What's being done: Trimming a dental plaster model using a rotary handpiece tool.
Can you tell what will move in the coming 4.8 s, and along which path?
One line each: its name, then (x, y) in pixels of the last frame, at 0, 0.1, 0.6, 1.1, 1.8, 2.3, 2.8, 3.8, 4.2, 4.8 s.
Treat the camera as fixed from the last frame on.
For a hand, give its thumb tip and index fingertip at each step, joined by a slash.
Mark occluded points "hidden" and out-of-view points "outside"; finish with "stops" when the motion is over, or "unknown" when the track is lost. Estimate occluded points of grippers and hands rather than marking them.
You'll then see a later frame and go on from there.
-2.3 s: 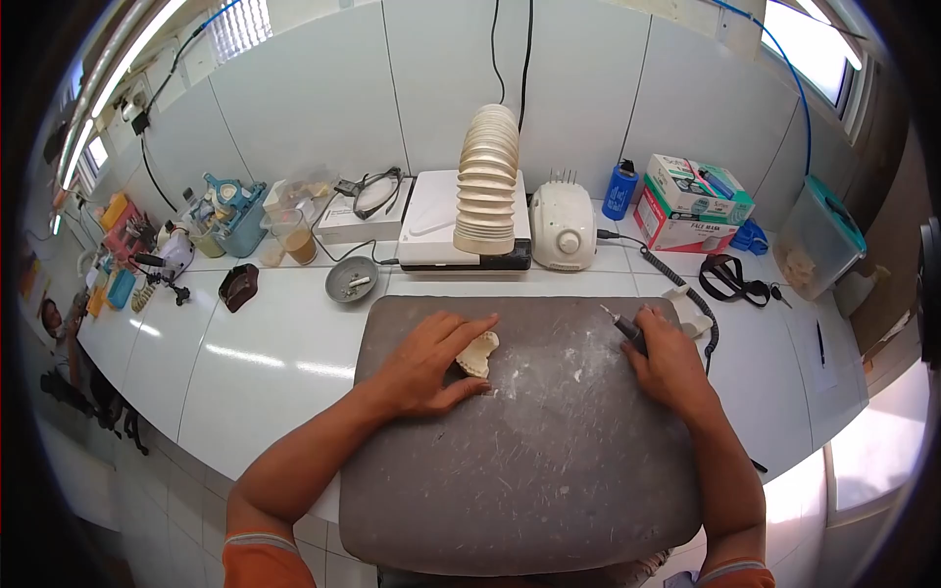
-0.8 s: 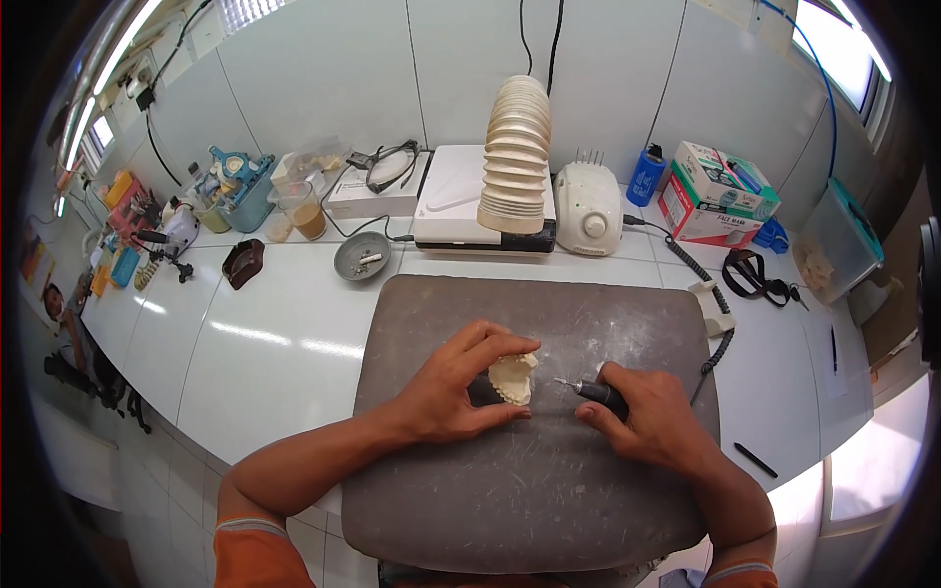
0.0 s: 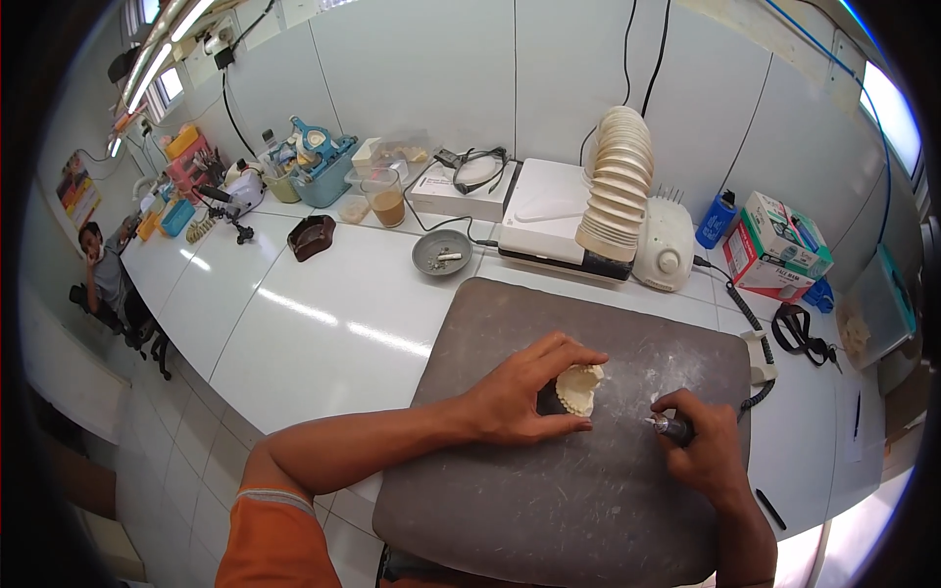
cream plaster dental model: (578, 388) (576, 389) (585, 381) (573, 393) (577, 401) (582, 404) (584, 364) (582, 371) (582, 406) (582, 407)
dark rotary handpiece with coiled cord: (675, 428) (675, 425) (683, 419) (641, 423) (636, 423) (636, 422) (640, 416) (641, 415) (625, 424) (624, 425)
left hand: (583, 429)/(605, 358) (580, 428)/(602, 357) (587, 421)/(611, 349) (574, 435)/(599, 365) (582, 439)/(606, 373) (576, 440)/(605, 379) (569, 398)/(587, 328) (566, 396)/(590, 337) (579, 443)/(599, 380) (580, 444)/(599, 382)
right hand: (660, 435)/(658, 411) (660, 435)/(660, 411) (657, 432)/(660, 417) (625, 439)/(641, 423) (629, 429)/(647, 430) (628, 427)/(649, 430) (635, 421)/(652, 427) (637, 421)/(655, 429) (621, 431)/(645, 434) (618, 433)/(643, 436)

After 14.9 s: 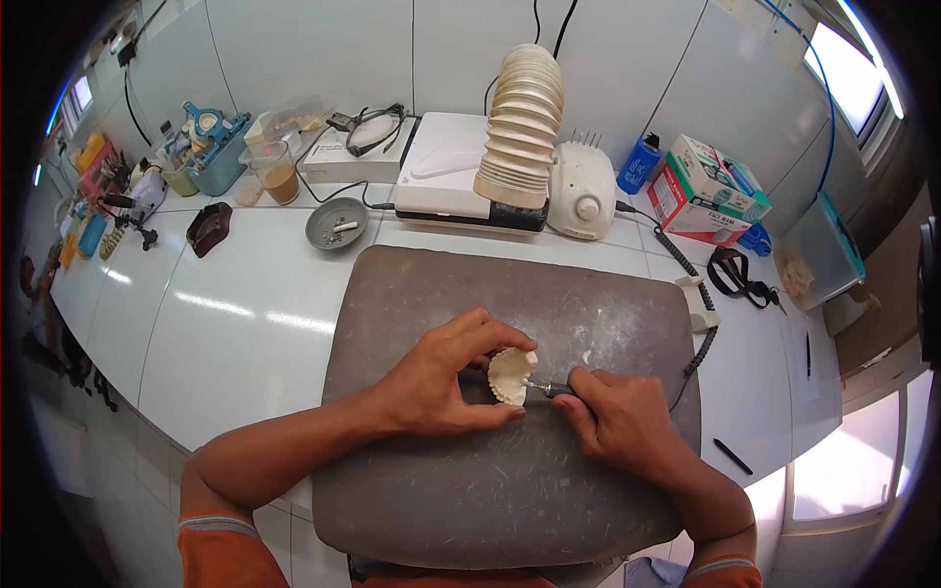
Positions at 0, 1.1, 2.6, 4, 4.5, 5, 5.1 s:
dark rotary handpiece with coiled cord: (560, 390) (562, 389) (578, 397) (555, 399) (568, 399) stops
left hand: (513, 414)/(532, 347) (514, 416)/(532, 349) (510, 407)/(541, 335) (496, 404)/(513, 324) (511, 407)/(524, 329) (514, 414)/(532, 332) (513, 414)/(531, 332)

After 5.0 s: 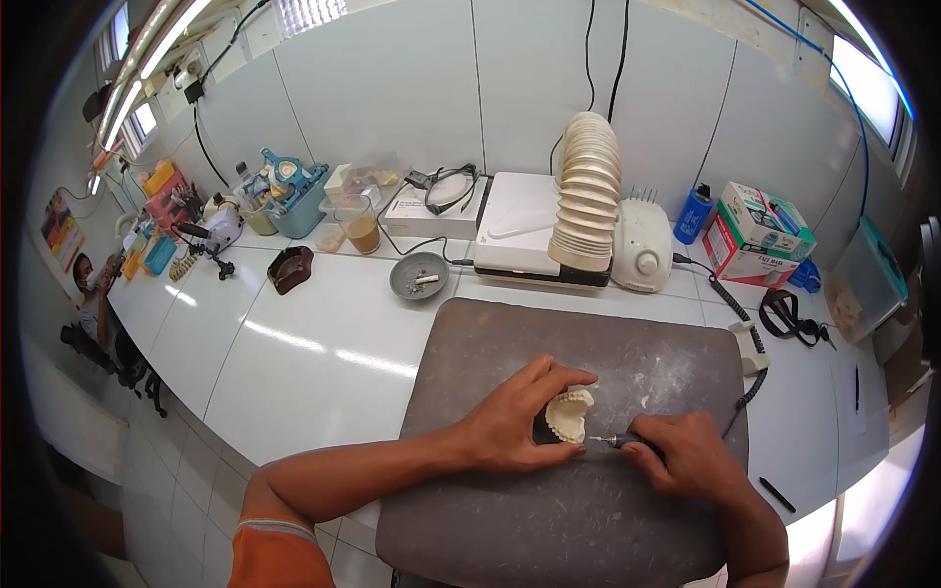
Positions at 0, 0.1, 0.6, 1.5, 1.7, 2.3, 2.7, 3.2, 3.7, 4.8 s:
cream plaster dental model: (568, 415) (566, 413) (564, 407) (559, 395) (561, 407) (574, 425) stops

